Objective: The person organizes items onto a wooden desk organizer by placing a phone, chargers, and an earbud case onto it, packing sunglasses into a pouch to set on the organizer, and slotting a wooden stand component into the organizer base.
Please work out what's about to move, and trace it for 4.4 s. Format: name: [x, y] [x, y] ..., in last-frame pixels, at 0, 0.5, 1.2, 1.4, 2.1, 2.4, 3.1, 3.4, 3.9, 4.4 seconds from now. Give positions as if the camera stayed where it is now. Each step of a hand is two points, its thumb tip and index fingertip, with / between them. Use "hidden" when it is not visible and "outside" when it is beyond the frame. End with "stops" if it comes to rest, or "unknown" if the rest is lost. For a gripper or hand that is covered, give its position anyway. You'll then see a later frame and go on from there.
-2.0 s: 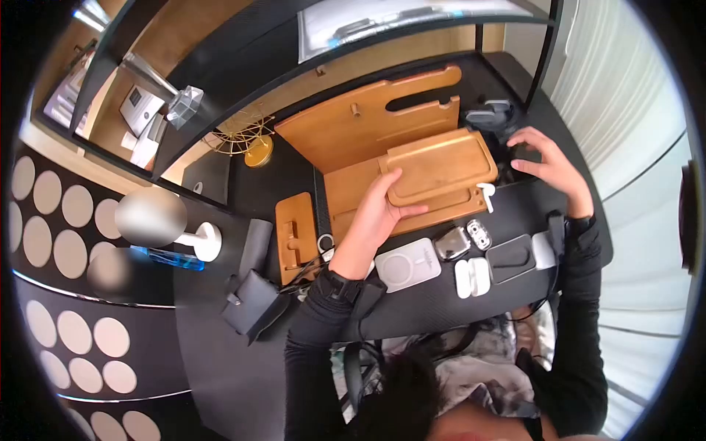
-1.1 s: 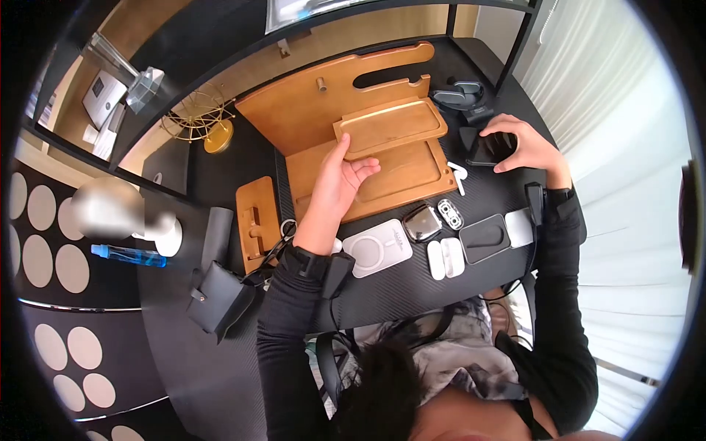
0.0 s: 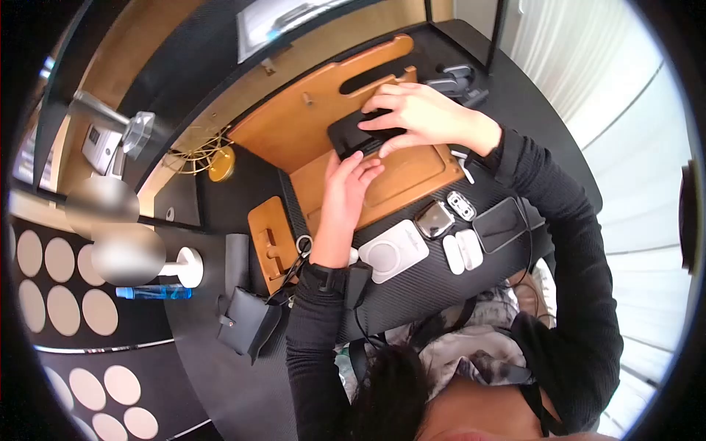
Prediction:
black smartphone: [362, 131] [383, 123] stops
dark-strapped smartwatch: [456, 84] [455, 83] [421, 63] [431, 79] stops
silver power bank: [533, 212] [533, 212] [533, 212] [533, 212] [510, 220] [496, 226] [498, 227] [497, 220] [426, 254] [430, 188]
dark gray magnetic power bank: [500, 225] [500, 225] [500, 225] [500, 225] [500, 225] [500, 225] [500, 225] [479, 232] [434, 263] [445, 207]
left hand: [355, 154]/[357, 140] [367, 155]/[360, 145] [367, 156]/[309, 135] [361, 157]/[309, 129] [409, 263]/[407, 223] [405, 265]/[403, 228] [403, 264]/[406, 232] [405, 264]/[404, 233] [418, 277]/[407, 253] [395, 257]/[383, 227]
right hand: [388, 154]/[369, 124] [470, 119]/[460, 95] [443, 98]/[427, 75] [503, 147]/[484, 110] [528, 240]/[507, 207] [518, 244]/[491, 219] [516, 244]/[492, 214] [515, 235]/[496, 211] [452, 260]/[427, 240] [437, 172]/[430, 157]

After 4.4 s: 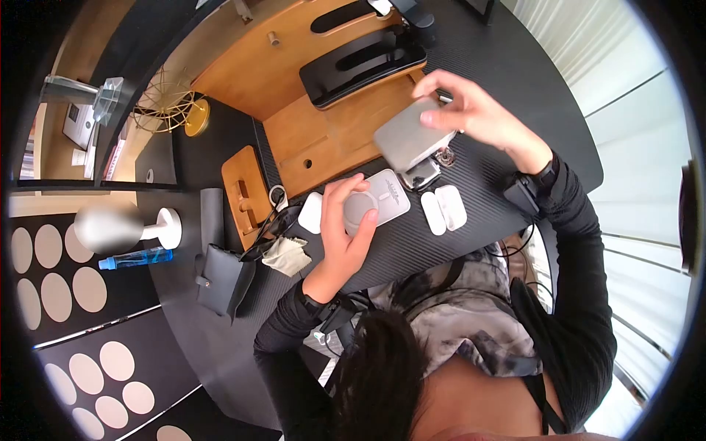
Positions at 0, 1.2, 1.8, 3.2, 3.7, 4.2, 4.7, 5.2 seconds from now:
silver power bank: [414, 133] [375, 93] stops
glossy dark earbud case: [419, 173] [419, 173] [419, 173] [404, 157] [418, 98] [404, 100] stops
clear earbud holder insert: [445, 155] [445, 155] [442, 150] [422, 142] hidden hidden hidden hidden
wide white earbud case: [443, 209] [443, 209] [443, 209] [443, 209] [443, 209] [443, 209] [446, 196] [410, 164]
left hand: [372, 209]/[358, 175] [379, 212]/[380, 188] [410, 196]/[400, 157] [422, 175]/[397, 131] [401, 148]/[383, 99] [389, 161]/[374, 111] [438, 223]/[439, 168] [387, 158]/[404, 121]
right hand: [422, 116]/[415, 98] [413, 107]/[397, 83] [457, 163]/[441, 148] [429, 158]/[408, 127] [437, 107]/[416, 94] [427, 117]/[412, 106] [457, 109]/[453, 96] [450, 99]/[443, 87]

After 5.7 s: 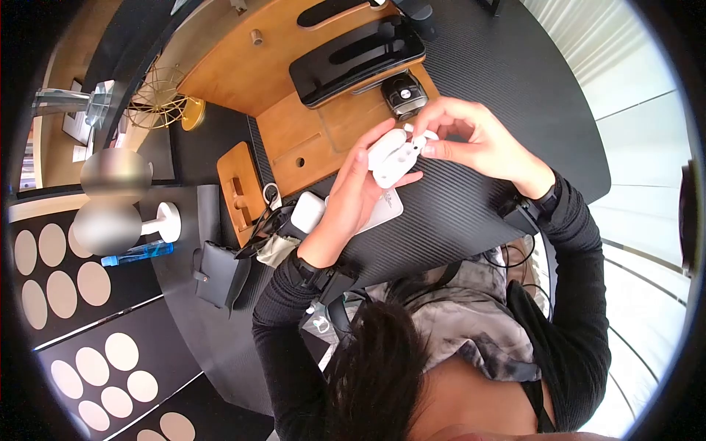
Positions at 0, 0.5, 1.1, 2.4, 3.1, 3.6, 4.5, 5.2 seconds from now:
pair of white earbuds: [421, 137] [435, 115] [441, 107] [382, 149] [359, 194] [360, 187] [355, 196] hidden
wide white earbud case: [393, 158] [407, 177] [412, 179] [412, 179] hidden hidden hidden [416, 166]
small square white earbud case: [308, 212] [308, 212] [308, 212] [342, 187] [348, 199] [355, 196] [352, 195] [348, 196]
left hand: [360, 147]/[388, 119] [400, 170]/[418, 151] [369, 197]/[364, 158] [355, 207]/[302, 160] [362, 211]/[333, 172] [363, 209]/[351, 174] [357, 212]/[331, 163] [354, 207]/[338, 178]
right hand: [423, 152]/[414, 138] [442, 122]/[431, 105] [446, 116]/[436, 97] [389, 168]/[358, 158] [364, 199]/[349, 183] [370, 193]/[355, 180] [392, 203]/[368, 196] [402, 181]/[389, 154]

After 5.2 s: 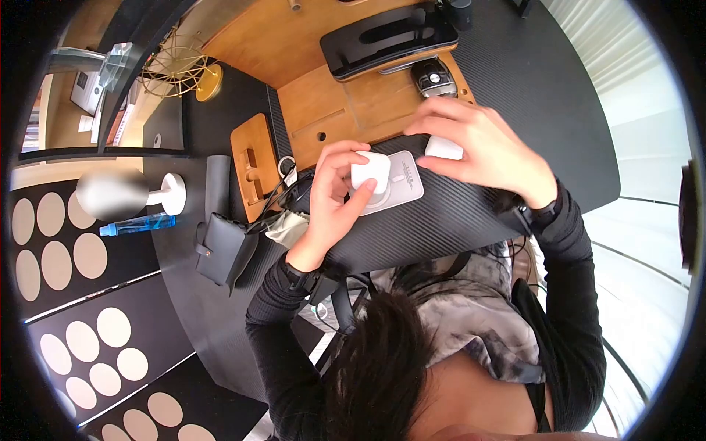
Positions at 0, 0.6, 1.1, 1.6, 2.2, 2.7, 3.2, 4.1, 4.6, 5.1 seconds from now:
wide white earbud case: [443, 148] [385, 123] [380, 109] [372, 96] [364, 81] stops
small square white earbud case: [371, 172] [349, 128] [360, 105] [350, 86] [361, 78] stops
white MagSafe battery pack: [393, 183] [393, 183] [393, 183] [393, 183] [379, 194] [379, 111] [371, 110] [381, 99] stops
black sunglasses: [284, 204] [284, 204] [284, 204] [284, 204] [284, 204] [284, 204] [272, 204] [278, 268] [262, 219] [205, 219]
beige cleaning cloth: [288, 229] [288, 229] [288, 229] [288, 229] [288, 229] [288, 229] [288, 229] [280, 234] [293, 211] [289, 173]
black leather glasses pouch: [226, 251] [226, 251] [226, 251] [226, 251] [226, 251] [226, 251] [226, 251] [229, 246] [198, 240] [251, 117]
left hand: [376, 185]/[364, 152] [368, 151]/[329, 108] [373, 128]/[314, 74] [366, 99]/[322, 53] [368, 87]/[330, 54] [258, 213]/[243, 185] [265, 222]/[258, 207] [225, 269]/[200, 226] [206, 253]/[172, 228] [273, 140]/[221, 120]
right hand: [429, 160]/[419, 132] [388, 140]/[385, 114] [405, 132]/[385, 103] [393, 116]/[369, 92] [404, 206]/[384, 177] [402, 126]/[385, 95] [398, 122]/[384, 96] [309, 262]/[300, 246] [295, 233]/[289, 203] [265, 233]/[251, 207]

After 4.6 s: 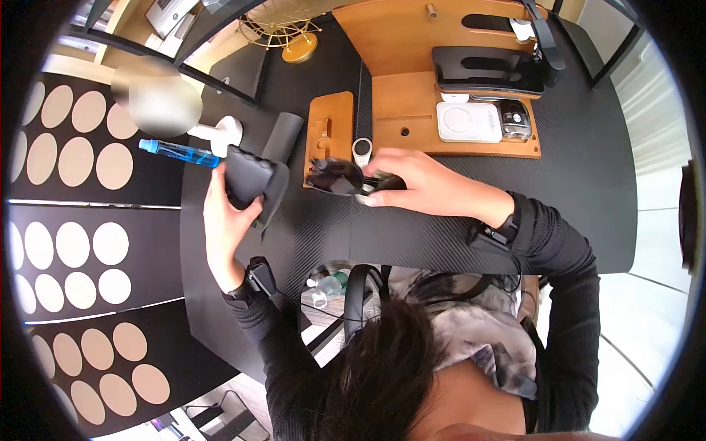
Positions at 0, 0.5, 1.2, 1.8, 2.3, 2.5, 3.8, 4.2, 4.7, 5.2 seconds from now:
black sunglasses: [353, 179] [375, 144] [401, 93] [363, 77] hidden hidden hidden hidden hidden hidden
beige cleaning cloth: [370, 185] [384, 149] [405, 97] [376, 94] hidden hidden hidden hidden hidden hidden
black leather glasses pouch: [254, 183] [362, 88] [352, 89] [370, 102] [400, 100] [400, 108] [380, 125] [376, 120] [385, 121] [386, 106]
left hand: [255, 199]/[230, 162] [374, 117]/[331, 80] [368, 111]/[326, 83] [355, 108]/[348, 84] [407, 135]/[377, 80] [406, 133]/[386, 90] [388, 163]/[344, 91] [384, 162]/[341, 82] [387, 154]/[358, 83] [338, 131]/[329, 76]
right hand: [371, 204]/[369, 178] [368, 188]/[361, 161] [394, 134]/[389, 123] [411, 133]/[396, 117] [434, 110]/[418, 93] [443, 106]/[423, 88] [414, 150]/[394, 120] [412, 145]/[399, 122] [423, 149]/[416, 129] [404, 107]/[377, 49]

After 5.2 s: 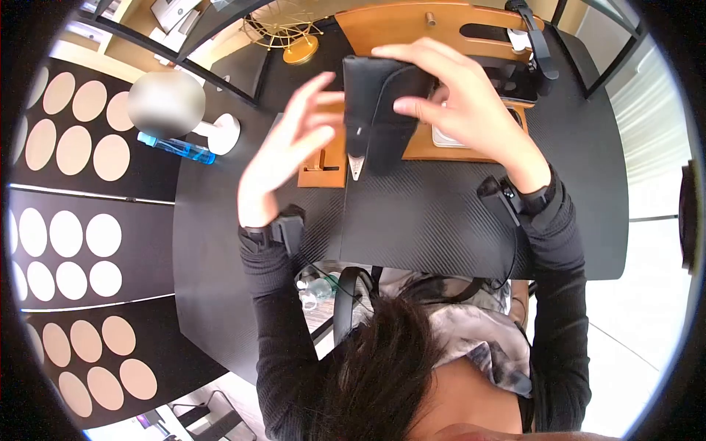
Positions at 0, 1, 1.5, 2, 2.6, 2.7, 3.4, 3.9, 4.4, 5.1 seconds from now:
black leather glasses pouch: [383, 110] [376, 64] [387, 68] stops
slim gray folding case: [276, 123] [357, 24] [370, 22] stops
wooden phone stand piece: [323, 157] [323, 157] [331, 134] [326, 137] [328, 135] [329, 134] [322, 124] [384, 82] [379, 76] [384, 79]
silver pointed ring tool: [356, 165] [356, 165] [356, 165] [356, 165] [356, 165] [356, 165] [360, 177] [423, 90] [395, 127] [398, 117]
left hand: [335, 132]/[329, 78] [414, 87]/[369, 57] [320, 174]/[316, 141] [296, 175]/[310, 160] [309, 165]/[312, 144] [305, 162]/[304, 138] [300, 171]/[300, 138] [375, 137]/[367, 99] [382, 140]/[379, 107] [384, 136]/[381, 109]
right hand: [400, 111]/[377, 54] [384, 64]/[376, 34] [401, 55]/[387, 32] [398, 60]/[380, 32] [359, 148]/[358, 141] [362, 163]/[363, 156] [376, 171]/[377, 164] [442, 104]/[454, 90] [408, 114]/[407, 110] [521, 295]/[514, 294]

